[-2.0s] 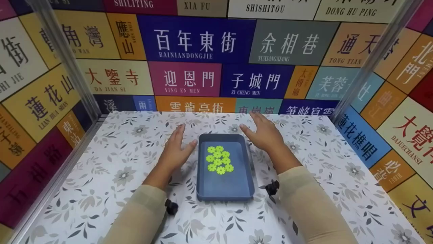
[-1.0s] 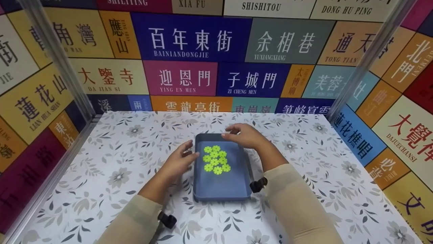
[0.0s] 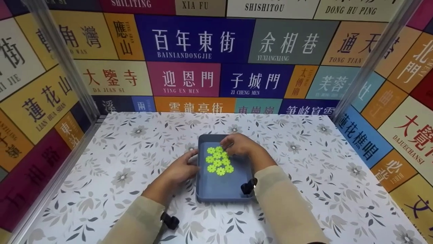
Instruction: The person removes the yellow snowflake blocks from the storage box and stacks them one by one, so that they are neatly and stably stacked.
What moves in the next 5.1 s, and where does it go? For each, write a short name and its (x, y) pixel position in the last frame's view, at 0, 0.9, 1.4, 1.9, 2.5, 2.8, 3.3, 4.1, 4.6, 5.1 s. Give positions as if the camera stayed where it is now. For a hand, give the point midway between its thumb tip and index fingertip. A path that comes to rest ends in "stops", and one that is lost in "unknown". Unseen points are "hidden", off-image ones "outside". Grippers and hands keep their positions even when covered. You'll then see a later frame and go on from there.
yellow snowflake block: (225, 155) (225, 154) (226, 153) (226, 143) (242, 138) (250, 139) (260, 144) (261, 151) stops
right hand: (228, 146) (230, 150) (229, 150) (231, 138) (248, 133) (256, 134) (266, 140) (268, 145) (269, 142) (255, 135)

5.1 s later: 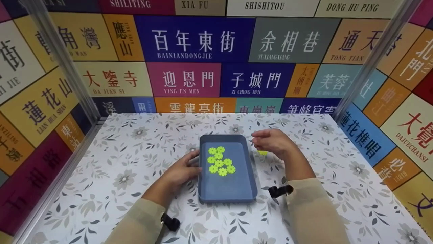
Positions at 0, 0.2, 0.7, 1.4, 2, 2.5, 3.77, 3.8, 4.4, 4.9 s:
yellow snowflake block: (227, 162) (227, 162) (227, 162) (227, 162) (227, 162) (228, 159) (237, 144) (239, 143) (256, 139) (263, 146)
right hand: (257, 135) (250, 134) (235, 137) (230, 151) (231, 156) (231, 156) (242, 140) (243, 140) (261, 136) (268, 142)

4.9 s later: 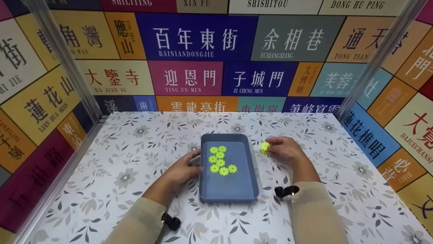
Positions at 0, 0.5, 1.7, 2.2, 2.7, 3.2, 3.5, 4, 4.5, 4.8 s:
right hand: (270, 142) (271, 145) (271, 140) (255, 137) (236, 142) (232, 151) (234, 157) (235, 164) stops

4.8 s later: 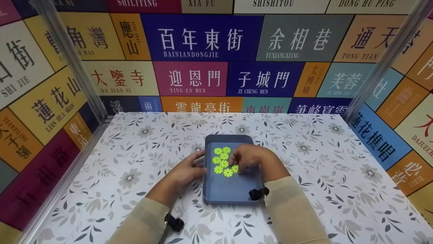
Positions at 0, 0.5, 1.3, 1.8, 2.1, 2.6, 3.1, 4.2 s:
yellow snowflake block: (235, 169) (236, 163) (250, 144) (263, 144) (268, 144) (271, 148) (271, 151) (270, 153)
right hand: (240, 166) (239, 161) (252, 140) (267, 139) (272, 139) (277, 143) (277, 145) (268, 139)

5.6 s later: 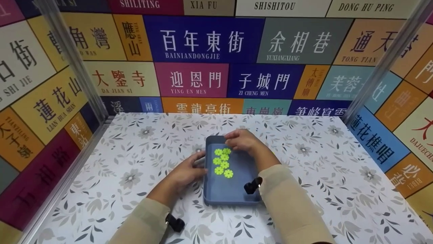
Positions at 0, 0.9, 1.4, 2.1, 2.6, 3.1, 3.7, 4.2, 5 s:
yellow snowflake block: (227, 151) (227, 151) (228, 150) (229, 149) (226, 143) (239, 132) (263, 137) (272, 145) (271, 152)
right hand: (230, 138) (232, 147) (232, 146) (232, 146) (230, 139) (243, 128) (268, 132) (277, 139) (277, 145)

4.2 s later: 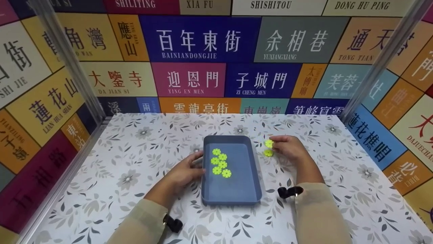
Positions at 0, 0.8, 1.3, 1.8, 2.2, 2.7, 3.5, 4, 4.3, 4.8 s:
yellow snowflake block: (269, 144) (269, 151) stops
right hand: (275, 138) (275, 144) (275, 144) (275, 141) (267, 135) (247, 134) (225, 146) (226, 152) stops

